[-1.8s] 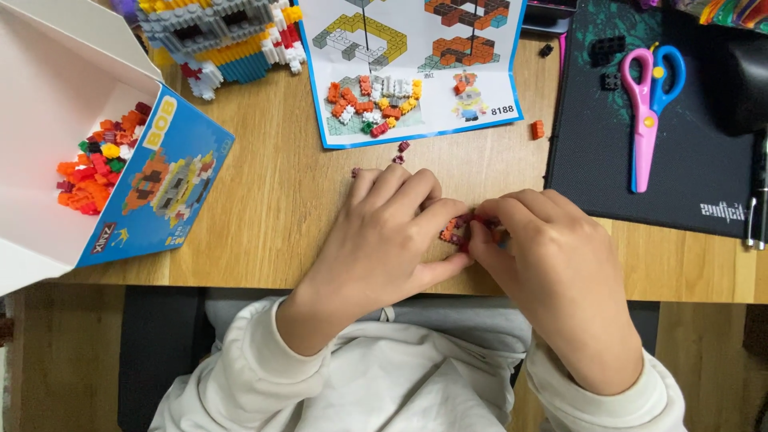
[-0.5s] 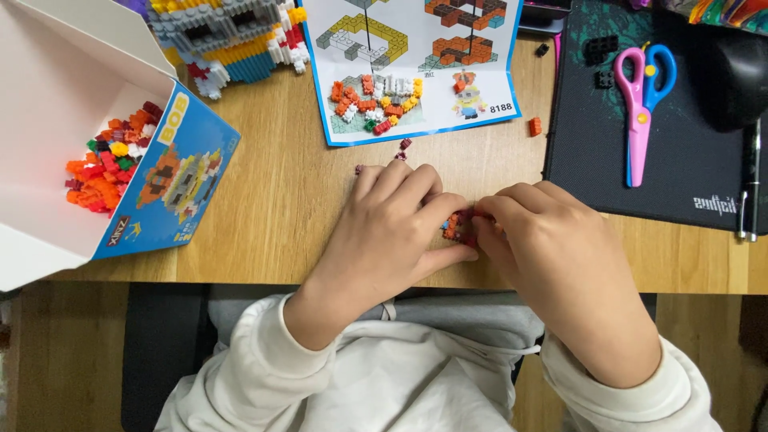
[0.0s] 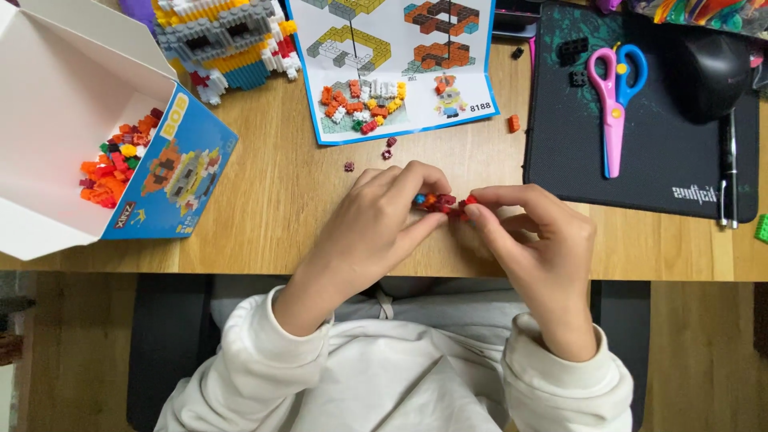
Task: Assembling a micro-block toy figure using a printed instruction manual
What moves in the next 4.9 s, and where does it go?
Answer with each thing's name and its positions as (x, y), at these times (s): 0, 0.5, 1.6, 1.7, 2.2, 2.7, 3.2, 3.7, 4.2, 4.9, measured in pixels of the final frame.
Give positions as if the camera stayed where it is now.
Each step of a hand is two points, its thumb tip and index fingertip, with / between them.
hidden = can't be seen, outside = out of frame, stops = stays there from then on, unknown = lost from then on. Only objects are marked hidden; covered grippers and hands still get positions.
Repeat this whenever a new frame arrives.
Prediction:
small red micro-block: (470, 200) (482, 206) (469, 201) (468, 202) (455, 197) (462, 197) (469, 197) (455, 193) (453, 191) hidden
left hand: (445, 220)/(439, 194) (460, 210)/(454, 183) (452, 209)/(449, 183) (453, 212)/(450, 186) (446, 207)/(440, 190) (440, 205)/(425, 186) stops
right hand: (475, 205)/(476, 200) (484, 210)/(492, 207) (469, 202)/(474, 201) (468, 204)/(473, 204) (461, 204)/(464, 194) (455, 191)/(458, 190) (477, 194)/(478, 188) (455, 195)/(466, 185) (453, 191)/(464, 185) (450, 191)/(458, 188)

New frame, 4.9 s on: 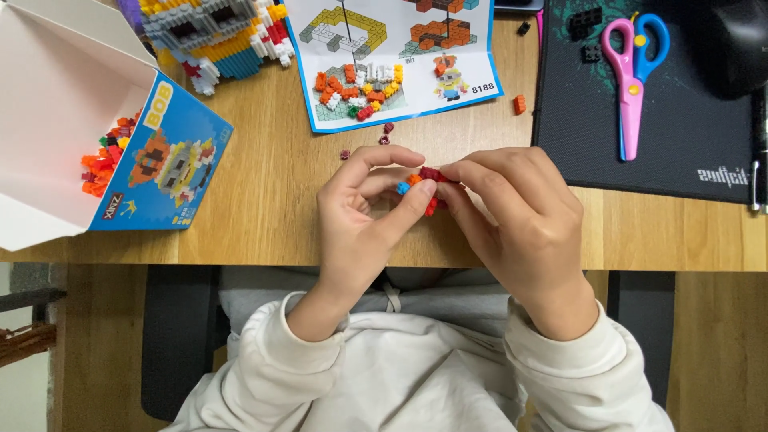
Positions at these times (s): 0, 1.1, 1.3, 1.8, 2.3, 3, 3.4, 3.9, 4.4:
orange and maroon micro-block ring: (430, 187) (458, 198) (461, 200) (466, 206) (459, 195) (454, 200) (456, 195) (448, 191) (448, 191)
left hand: (431, 186)/(418, 167) (442, 198)/(439, 183) (444, 202)/(443, 190) (447, 207)/(446, 198) (456, 205)/(452, 192) (454, 207)/(442, 190) (454, 193)/(442, 168) (468, 253)/(459, 166) (444, 263)/(437, 173)
right hand: (442, 175)/(449, 171) (450, 204)/(471, 188) (453, 203)/(467, 190) (460, 209)/(470, 196) (463, 197)/(466, 187) (467, 208)/(466, 196) (469, 196)/(469, 154) (470, 236)/(484, 163) (436, 221)/(456, 164)

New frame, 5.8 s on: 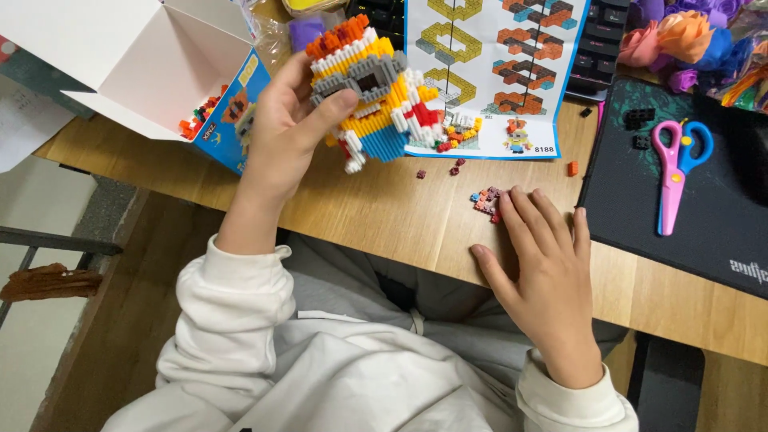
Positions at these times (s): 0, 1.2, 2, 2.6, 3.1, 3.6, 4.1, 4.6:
orange and maroon micro-block ring: (491, 204) (491, 204) (491, 204) (491, 204) (491, 204) (491, 204) (491, 204) (606, 226)
micro-block minion figure: (372, 96) (483, 191) (488, 199) (458, 212) (459, 215) (456, 213) (436, 197) (498, 215)
left hand: (353, 94)/(346, 52) (457, 162)/(515, 166) (433, 178)/(502, 163) (373, 197)/(492, 130) (371, 193)/(487, 156) (373, 188)/(483, 159) (354, 176)/(479, 150) (524, 258)/(489, 171)
right hand: (478, 250)/(502, 195) (558, 249)/(556, 234) (505, 318)/(525, 268) (497, 267)/(520, 273) (489, 269)/(500, 281) (486, 280)/(489, 286) (549, 254)/(599, 216) (593, 244)/(619, 225)

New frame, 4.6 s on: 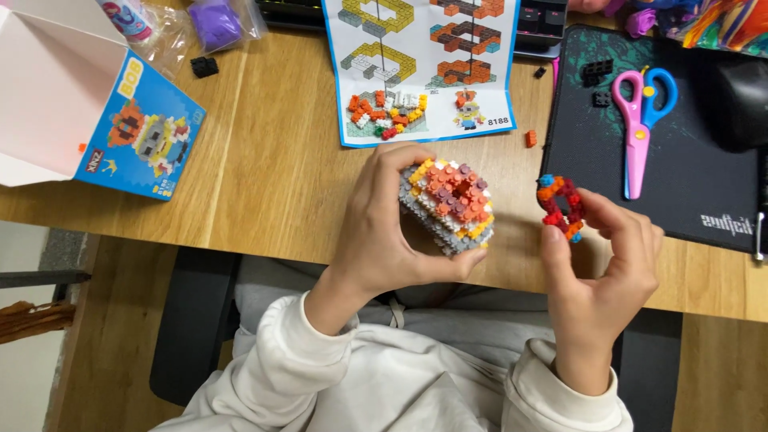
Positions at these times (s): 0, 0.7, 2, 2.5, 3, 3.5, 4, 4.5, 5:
orange and maroon micro-block ring: (560, 208) (460, 174) (452, 177) (458, 184) (462, 175) (457, 170) (454, 168) (450, 171) (451, 176)
left hand: (478, 251)/(426, 161) (471, 234)/(434, 155) (451, 231)/(428, 165) (441, 232)/(415, 142) (439, 202)/(445, 192) (442, 200)/(438, 190) (435, 192)/(444, 171) (434, 193)/(441, 173) (440, 199)/(452, 161)
right hand: (553, 223)/(578, 199) (476, 193)/(492, 146) (485, 194)/(473, 138) (457, 204)/(460, 160) (481, 188)/(451, 165) (476, 192)/(470, 174) (477, 192)/(471, 173) (475, 188)/(471, 178) (490, 201)/(473, 173)

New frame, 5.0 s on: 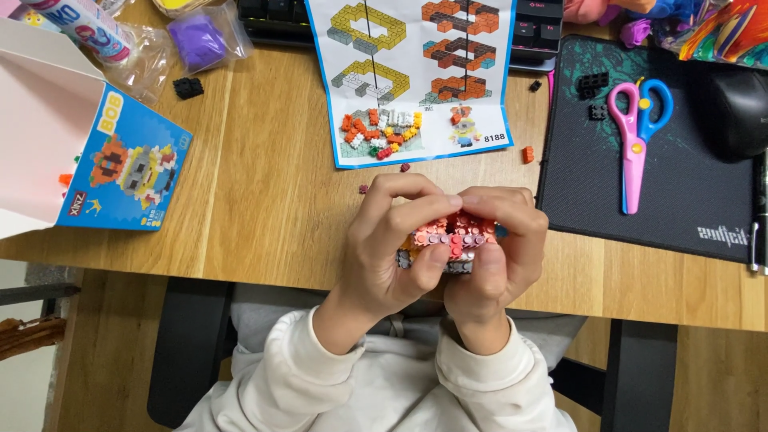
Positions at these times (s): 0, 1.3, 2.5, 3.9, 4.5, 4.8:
orange and maroon micro-block ring: (454, 234) (457, 230) (452, 225) (406, 231) (407, 231) (409, 224)
micro-block minion figure: (442, 250) (443, 253) (443, 245) (404, 244) stops
left hand: (441, 243)/(451, 200) (447, 255)/(448, 205) (429, 224)/(442, 206) (406, 234)/(406, 211) (390, 230)/(408, 204) (395, 251)/(407, 194)
right hand: (491, 243)/(472, 208) (502, 238)/(492, 209) (496, 237)/(482, 212) (416, 229)/(425, 219) (434, 235)/(424, 224) (445, 229)/(430, 214)

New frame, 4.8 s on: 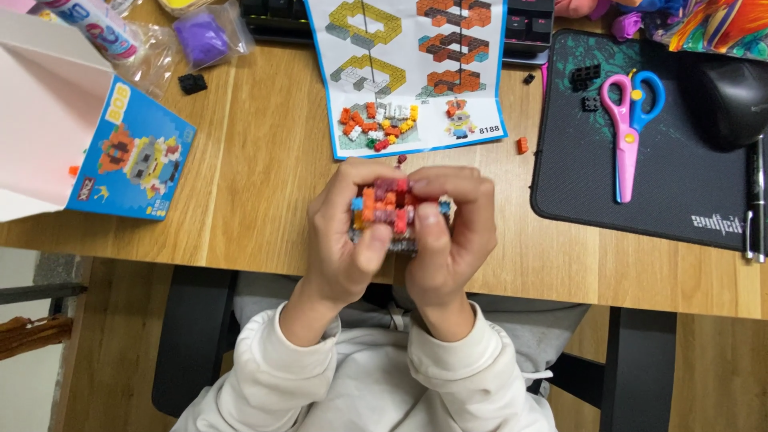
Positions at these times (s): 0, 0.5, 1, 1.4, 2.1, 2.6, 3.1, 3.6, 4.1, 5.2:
orange and maroon micro-block ring: (400, 205) (419, 162) (434, 168) (437, 214) (427, 212) (443, 227) (444, 238) (445, 247) (448, 267) (460, 299)
micro-block minion figure: (397, 223) (406, 222) (416, 228) (415, 235) (409, 233) (417, 236) (421, 241) (422, 246) (430, 240) (436, 240)
left hand: (386, 230)/(399, 178) (401, 230)/(381, 162) (411, 240)/(387, 160) (425, 261)/(410, 188) (427, 260)/(407, 210) (433, 270)/(394, 188) (434, 273)/(396, 200) (433, 269)/(402, 209) (439, 290)/(410, 236) (444, 283)/(442, 280)
right hand: (434, 208)/(419, 195) (469, 172)/(442, 160) (470, 209)/(466, 144) (475, 211)/(454, 159) (465, 207)/(451, 195) (480, 221)/(481, 178) (483, 231)/(467, 197) (496, 242)/(465, 201) (484, 250)/(460, 224) (471, 307)/(481, 288)

